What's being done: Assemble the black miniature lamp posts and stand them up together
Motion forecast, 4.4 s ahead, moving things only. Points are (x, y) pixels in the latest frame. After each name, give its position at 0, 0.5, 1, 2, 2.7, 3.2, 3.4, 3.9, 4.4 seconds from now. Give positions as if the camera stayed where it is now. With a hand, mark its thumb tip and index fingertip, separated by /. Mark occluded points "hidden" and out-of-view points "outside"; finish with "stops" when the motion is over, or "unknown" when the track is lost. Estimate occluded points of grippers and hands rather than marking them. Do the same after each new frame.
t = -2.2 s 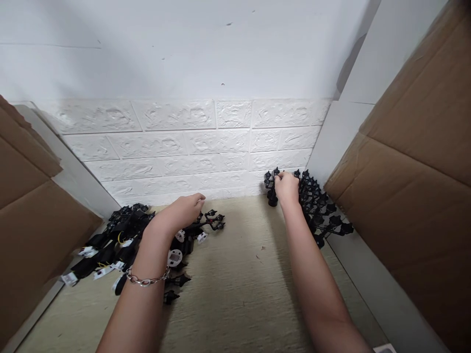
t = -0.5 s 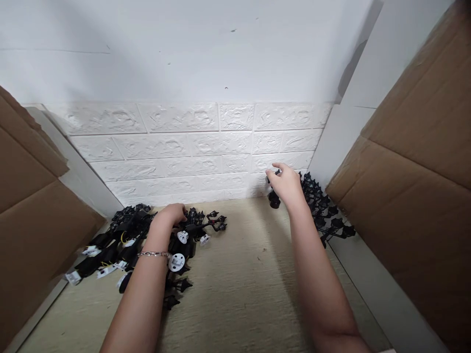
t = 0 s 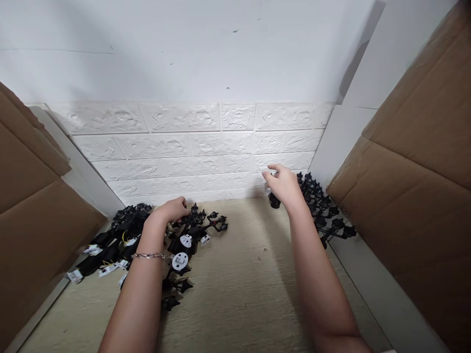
black three-lantern miniature lamp post: (184, 227) (185, 210) (183, 200) (200, 162) (209, 188) (201, 180) (201, 180) (209, 181) (208, 188)
left hand: (189, 213)/(187, 210) (186, 201)/(184, 200) (180, 192)/(179, 190) (179, 162)/(178, 164) (214, 204)/(212, 171) (212, 191)/(208, 177) (210, 189)/(207, 174) (219, 194)/(219, 176) (215, 197)/(218, 175)
right hand: (265, 172)/(266, 167) (261, 176)/(262, 172) (253, 182)/(255, 177) (226, 179)/(231, 182) (216, 197)/(233, 199) (209, 196)/(218, 173) (210, 191)/(223, 173) (228, 176)/(231, 161) (229, 192)/(217, 159)

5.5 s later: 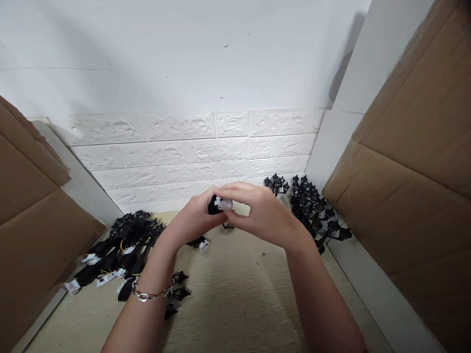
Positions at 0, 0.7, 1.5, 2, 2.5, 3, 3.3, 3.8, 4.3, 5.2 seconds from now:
black three-lantern miniature lamp post: (215, 205) (213, 203) (216, 211) (213, 212) (221, 217) (212, 216) (209, 212) (205, 209) (205, 210) (219, 190)
left hand: (226, 212)/(228, 203) (231, 208)/(224, 201) (225, 221)/(229, 215) (225, 223)/(229, 216) (222, 210)/(231, 211) (202, 188)/(230, 202) (185, 179)/(228, 187) (174, 183)/(206, 167) (182, 183)/(203, 166) (230, 200)/(227, 186)
right hand: (233, 208)/(208, 198) (241, 210)/(224, 198) (226, 213)/(209, 204) (230, 215)/(203, 206) (228, 222)/(203, 219) (217, 226)/(198, 212) (210, 225)/(198, 205) (204, 221)/(193, 199) (204, 195)/(192, 199) (221, 181)/(215, 184)

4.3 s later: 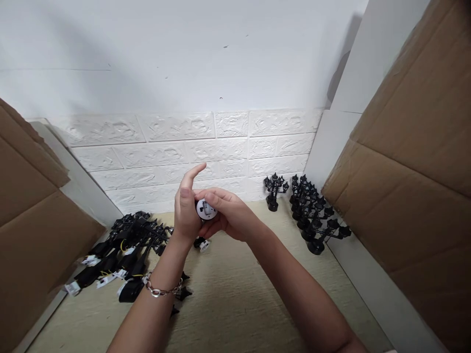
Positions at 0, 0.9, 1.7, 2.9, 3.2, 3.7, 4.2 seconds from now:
black three-lantern miniature lamp post: (205, 210) (219, 190) (211, 195) (214, 198) stops
left hand: (183, 183)/(204, 166) (230, 199)/(227, 186) (228, 198)/(230, 191) (232, 206)/(230, 192) (230, 207)/(228, 190) (230, 212)/(221, 177) (231, 208)/(227, 180)
right hand: (205, 194)/(193, 199) (221, 181)/(215, 184) (213, 191)/(206, 194) (214, 190)/(209, 195) (214, 189)/(208, 194) (215, 194)/(211, 202) (214, 194)/(211, 201)

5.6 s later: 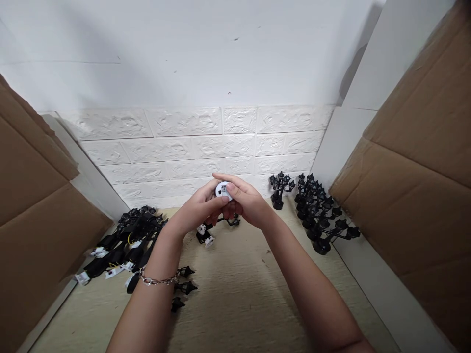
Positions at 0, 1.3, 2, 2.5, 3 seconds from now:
black three-lantern miniature lamp post: (224, 194) (242, 196) (278, 204) (279, 199) (279, 200)
left hand: (233, 197)/(234, 189) (240, 219)/(246, 221) (237, 218)/(237, 217) (237, 218)/(236, 212) (238, 218)/(237, 212)
right hand: (223, 184)/(211, 176) (257, 165)/(253, 172) (278, 184)/(277, 190) (287, 183)/(286, 186) (289, 182)/(287, 185)

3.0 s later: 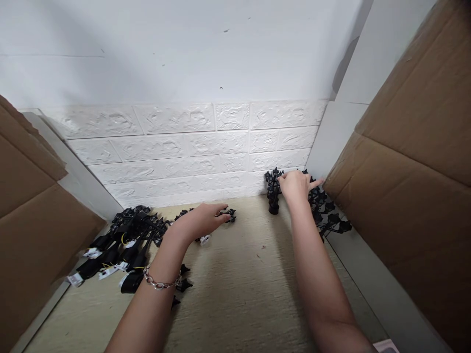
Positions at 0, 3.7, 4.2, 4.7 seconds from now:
black three-lantern miniature lamp post: hidden (190, 217) (190, 213) (177, 183)
left hand: (232, 215)/(231, 210) (183, 234)/(189, 215) (180, 217)/(187, 208) (192, 185)/(161, 136)

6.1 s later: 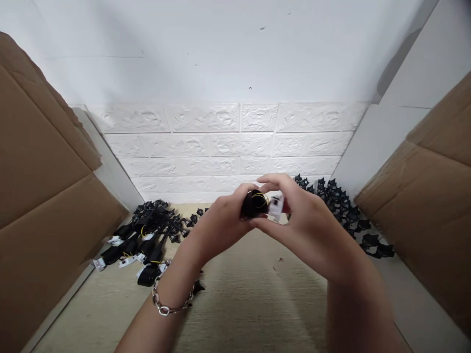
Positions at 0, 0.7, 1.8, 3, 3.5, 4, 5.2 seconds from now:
black three-lantern miniature lamp post: (255, 204) (256, 210) (252, 222) (240, 210) (247, 203) (247, 203) (251, 204)
left hand: (258, 216)/(262, 193) (261, 227)/(267, 210) (262, 244)/(261, 221) (223, 183)/(261, 205) (217, 192)/(262, 185) (245, 184)/(261, 179) (245, 192)/(263, 191)
right hand: (258, 218)/(255, 190) (282, 212)/(271, 196) (260, 235)/(255, 217) (236, 220)/(233, 202) (237, 199)/(239, 197) (253, 183)/(235, 183) (258, 192)/(243, 187)

